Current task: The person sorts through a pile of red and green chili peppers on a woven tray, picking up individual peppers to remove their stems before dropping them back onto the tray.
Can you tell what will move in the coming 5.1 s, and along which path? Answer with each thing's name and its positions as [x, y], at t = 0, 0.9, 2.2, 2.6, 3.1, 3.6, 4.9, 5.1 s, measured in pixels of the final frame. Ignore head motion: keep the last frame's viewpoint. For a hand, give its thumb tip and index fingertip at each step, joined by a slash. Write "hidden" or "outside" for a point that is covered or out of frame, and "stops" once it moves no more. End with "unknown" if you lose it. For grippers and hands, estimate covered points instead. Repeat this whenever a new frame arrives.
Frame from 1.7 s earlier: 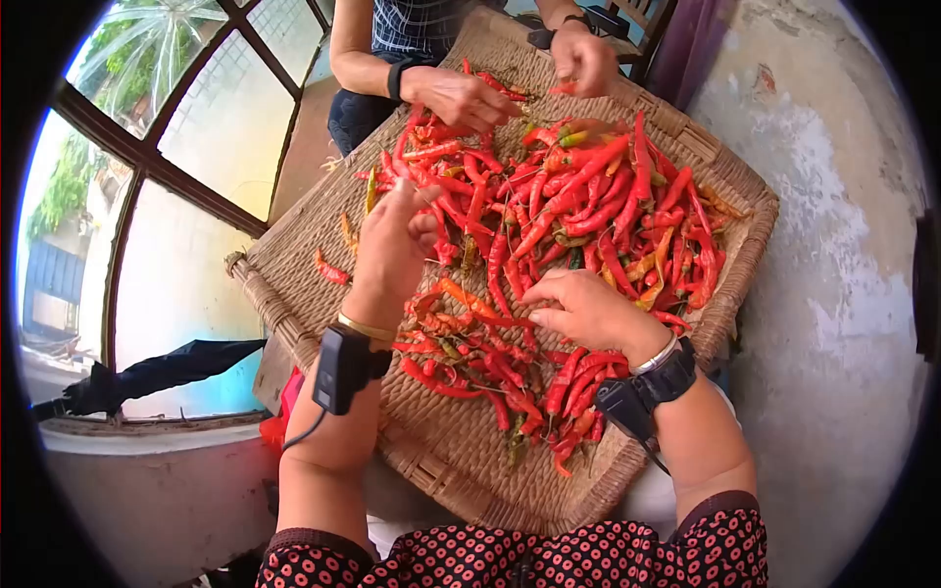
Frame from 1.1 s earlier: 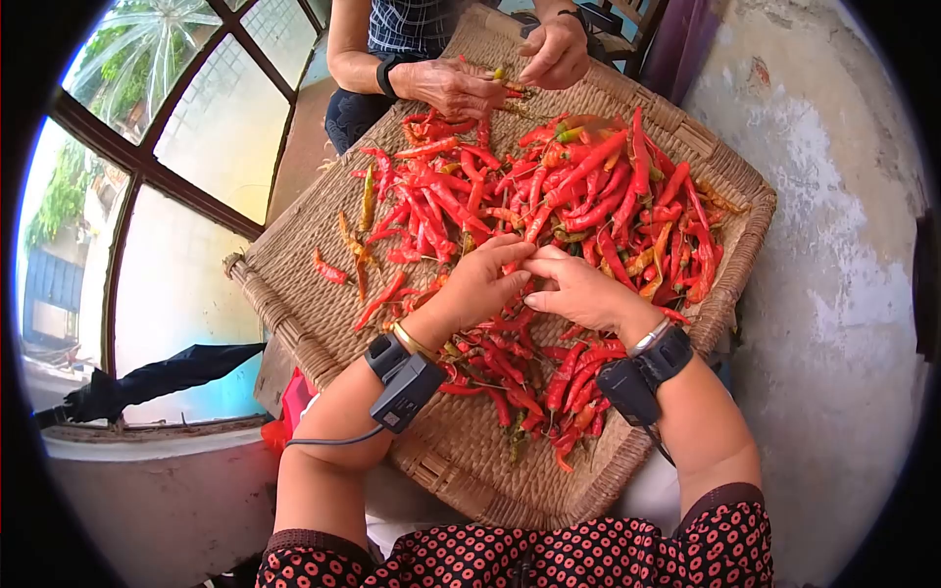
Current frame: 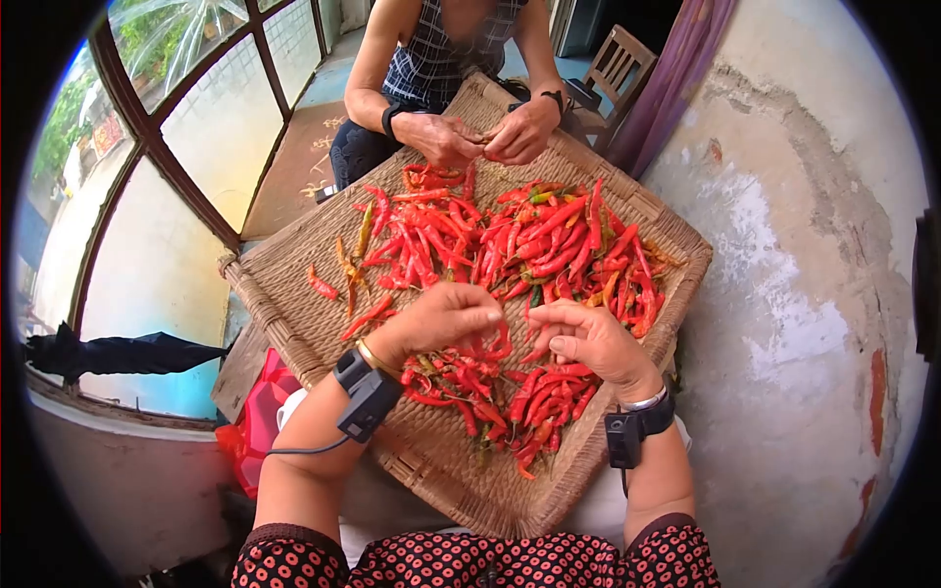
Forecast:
red chili pepper: hidden hidden hidden hidden hidden hidden [517, 299] [504, 319]
left hand: [498, 309]/[500, 324] [503, 300]/[510, 302] [506, 325]/[506, 321] [454, 248]/[445, 222] [474, 273]/[479, 280] [476, 266]/[484, 261] [470, 260]/[478, 244] [505, 332]/[506, 314]
right hand: [549, 342]/[531, 322] [513, 338]/[503, 319] [524, 321]/[507, 298] [534, 317]/[515, 307] [558, 276]/[557, 253] [537, 292]/[534, 280] [525, 309]/[522, 296] [519, 320]/[517, 315]

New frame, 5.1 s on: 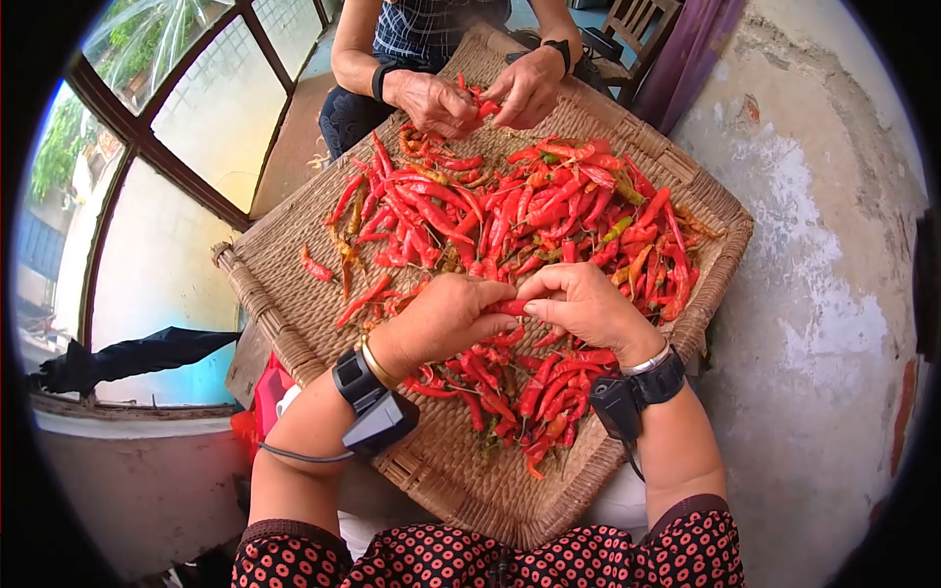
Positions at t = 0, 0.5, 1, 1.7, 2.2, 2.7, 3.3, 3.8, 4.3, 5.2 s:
red chili pepper: hidden hidden hidden [508, 333] [515, 326] [514, 313] [394, 177] hidden hidden hidden
red chili pepper: hidden hidden hidden hidden hidden hidden [565, 267] [567, 270] [548, 253] hidden
red chili pepper: hidden hidden hidden hidden hidden hidden hidden [487, 299] [494, 279] hidden
left hand: [510, 323]/[511, 301] [408, 203]/[394, 172] [502, 321]/[520, 284] [496, 344]/[507, 321] [512, 341]/[527, 292] [519, 295]/[516, 269] [390, 180]/[386, 163] [490, 307]/[498, 279] [494, 296]/[487, 292] [498, 290]/[504, 289]
right hand: [526, 309]/[525, 302] [574, 295]/[567, 284] [543, 306]/[543, 300] [563, 305]/[557, 304] [529, 311]/[535, 295] [529, 292]/[511, 280] [575, 274]/[575, 258] [581, 293]/[584, 278] [547, 270]/[543, 278] [551, 255]/[546, 268]

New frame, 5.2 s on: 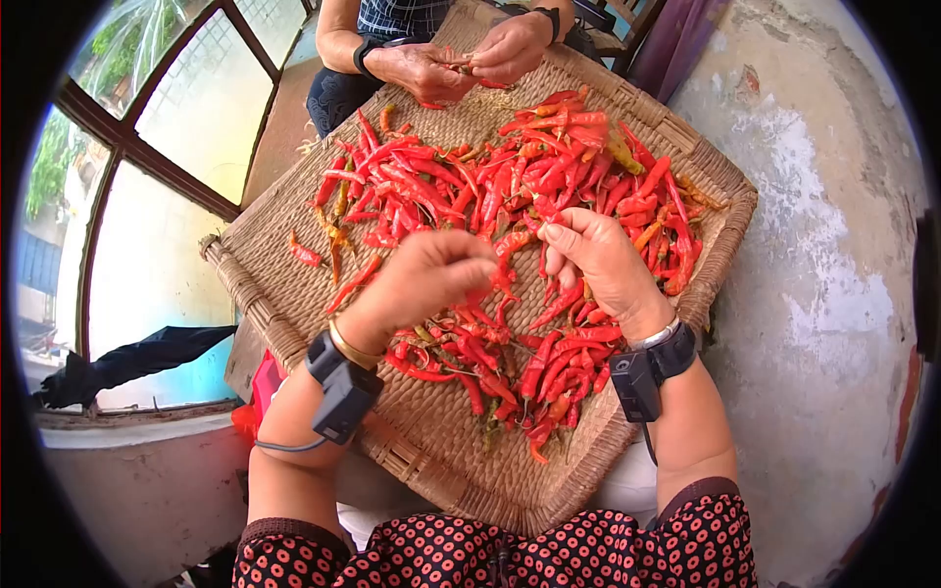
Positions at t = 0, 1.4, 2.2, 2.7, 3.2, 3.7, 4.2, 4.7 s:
wrinkled orange chili pepper: hidden hidden hidden [488, 209] [393, 165] hidden hidden hidden
left hand: [491, 267]/[499, 265] [502, 284]/[500, 278] [454, 316]/[446, 299] [480, 231]/[477, 241] [361, 145]/[390, 142] [457, 198]/[463, 186] [475, 226]/[482, 216] [469, 256]/[470, 215]
right hand: [548, 227]/[542, 242] [514, 289]/[504, 274] [551, 322]/[536, 299] [543, 286]/[522, 270] [526, 301]/[509, 297] [531, 275]/[514, 268] [537, 255]/[521, 235] [529, 266]/[516, 253]

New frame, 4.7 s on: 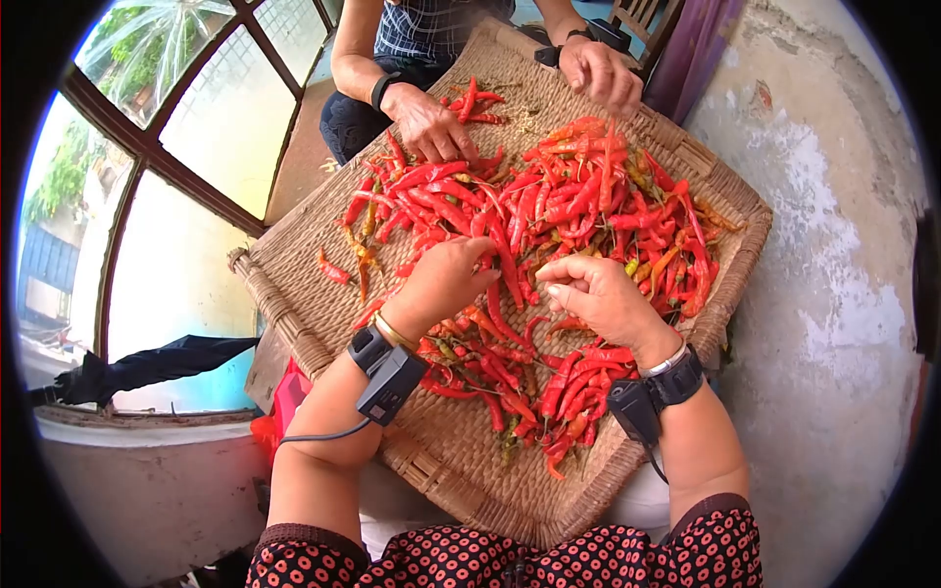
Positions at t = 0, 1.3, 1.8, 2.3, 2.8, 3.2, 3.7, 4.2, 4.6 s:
long red chili pepper: [506, 265] [521, 293] [538, 254] hidden hidden hidden hidden hidden hidden
slender orange chili pepper: hidden hidden hidden hidden hidden hidden hidden [616, 321] [591, 295]
left hand: [493, 279]/[494, 239] [496, 277]/[512, 271] [518, 286]/[522, 293] [506, 260]/[511, 248] [434, 200]/[439, 199] [516, 356]/[525, 325] [536, 371]/[558, 327] [583, 344]/[572, 326] [568, 347]/[566, 353]
right hand: [551, 290]/[538, 278] [545, 314]/[530, 286] [557, 276]/[555, 285] [550, 296]/[564, 316] [585, 268]/[582, 265] [583, 334]/[581, 313] [555, 368]/[551, 363] [599, 294]/[578, 297] [579, 310]/[565, 308]

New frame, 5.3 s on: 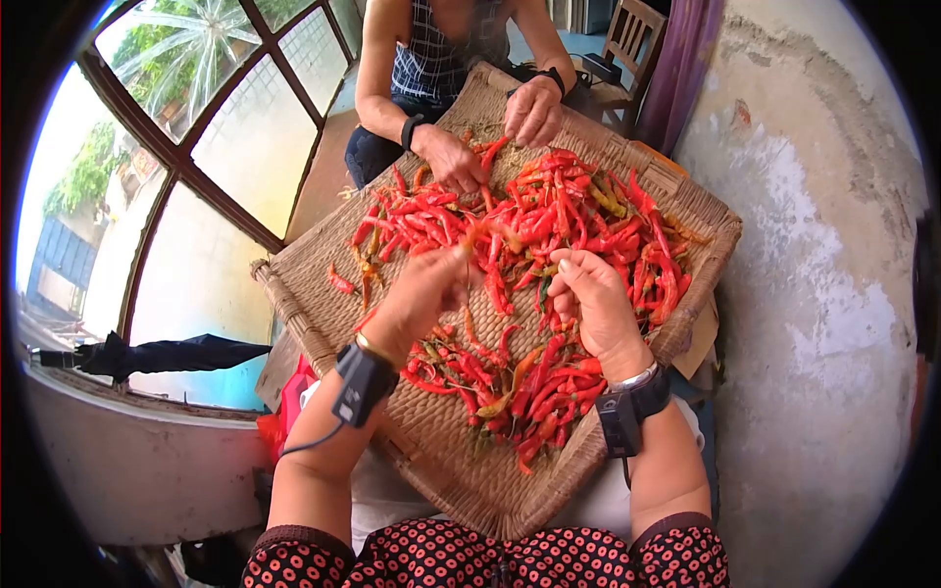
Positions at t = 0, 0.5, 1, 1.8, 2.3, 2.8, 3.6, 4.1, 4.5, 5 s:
red chili pepper: hidden hidden [495, 298] [467, 236] hidden hidden hidden hidden hidden hidden
thin orange-red chili pepper: hidden hidden hidden hidden hidden hidden [541, 256] [538, 260] [517, 282] hidden
left hand: [466, 252]/[479, 270] [513, 387]/[499, 377] [496, 302]/[498, 286] [441, 218]/[455, 230] [520, 315]/[523, 297] [592, 272]/[601, 246] [508, 310]/[516, 306] [529, 272]/[532, 244] [506, 319]/[510, 310] [467, 274]/[467, 273]
right hand: [566, 261]/[553, 259] [560, 265]/[549, 263] [562, 261]/[549, 260] [546, 270]/[538, 269] [587, 244]/[578, 239] [607, 239]/[598, 232] [588, 244]/[576, 239] [577, 248]/[564, 244] [553, 263]/[544, 267] [526, 293]/[523, 293]

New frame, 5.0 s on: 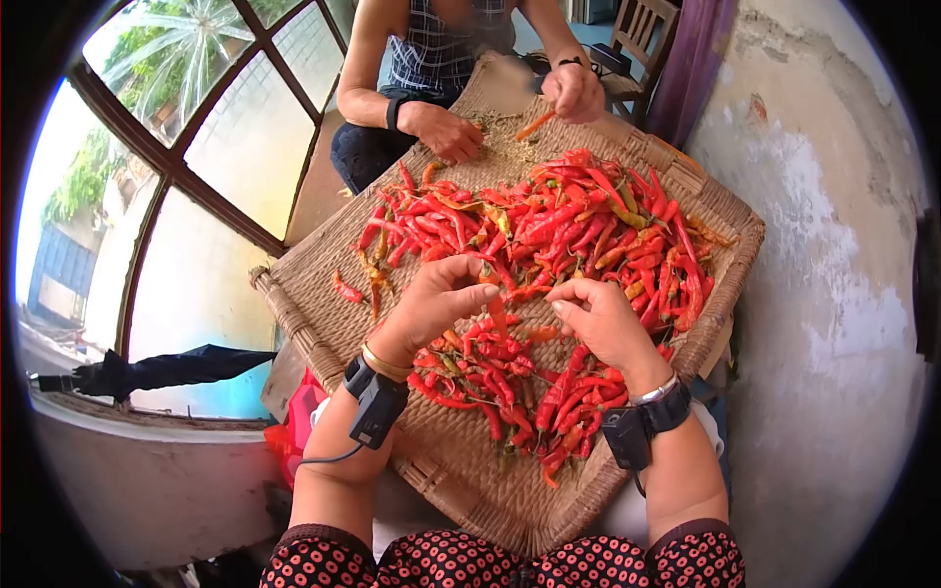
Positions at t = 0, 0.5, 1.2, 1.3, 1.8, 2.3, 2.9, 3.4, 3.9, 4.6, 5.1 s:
small orange chili pepper: [541, 335] [527, 336] [522, 346] [541, 371] hidden hidden hidden hidden hidden hidden hidden
bunch of red chili peppers: [573, 404] [573, 404] [573, 404] [573, 404] [568, 404] [574, 378] [529, 368] [518, 370] stops
red chili pepper: hidden hidden hidden hidden hidden hidden hidden [529, 321] [544, 302] hidden hidden
left hand: [493, 287]/[492, 285] [521, 349]/[504, 331] [525, 333]/[526, 345] [523, 323]/[524, 340] [534, 398]/[531, 373] [543, 422]/[559, 402] [499, 343]/[499, 334] [506, 320]/[514, 307] [508, 296]/[500, 266] [483, 314]/[497, 297] [496, 365]/[503, 362]
right hand: [556, 305]/[551, 304] [553, 309]/[548, 305] [538, 334]/[530, 318] [544, 330]/[537, 317] [542, 325]/[541, 312] [561, 299]/[554, 291] [552, 359]/[540, 326] [549, 326]/[551, 321] [553, 300]/[548, 308] [548, 306]/[540, 304] unknown

